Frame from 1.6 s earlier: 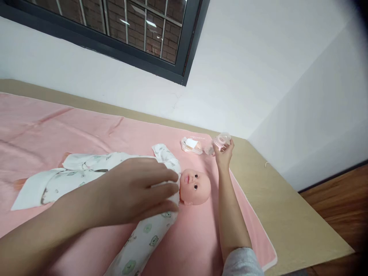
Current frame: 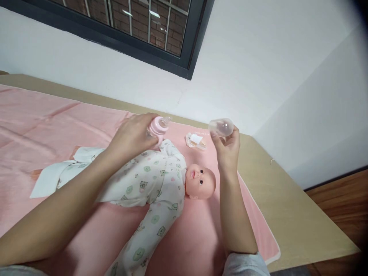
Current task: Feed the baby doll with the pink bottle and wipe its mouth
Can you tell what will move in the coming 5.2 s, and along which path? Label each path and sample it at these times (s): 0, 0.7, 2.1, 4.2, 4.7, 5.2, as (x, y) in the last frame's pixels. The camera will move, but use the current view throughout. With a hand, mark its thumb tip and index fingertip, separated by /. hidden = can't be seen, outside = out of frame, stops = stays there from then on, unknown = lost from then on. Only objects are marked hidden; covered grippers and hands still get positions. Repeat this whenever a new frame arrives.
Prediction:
pink baby bottle: (154, 130) (121, 128) (123, 135) stops
clear bottle cap: (221, 127) (222, 156) stops
baby doll in white pajamas: (144, 178) (144, 178) (144, 178) (153, 187) (149, 184) (147, 184)
left hand: (158, 134)/(161, 121) (136, 129)/(115, 117) (135, 121)/(108, 92) (212, 163)/(207, 163) (214, 166)/(210, 176) (202, 141)/(199, 145)
right hand: (213, 133)/(222, 124) (219, 154)/(227, 153) (227, 152)/(228, 153) unknown

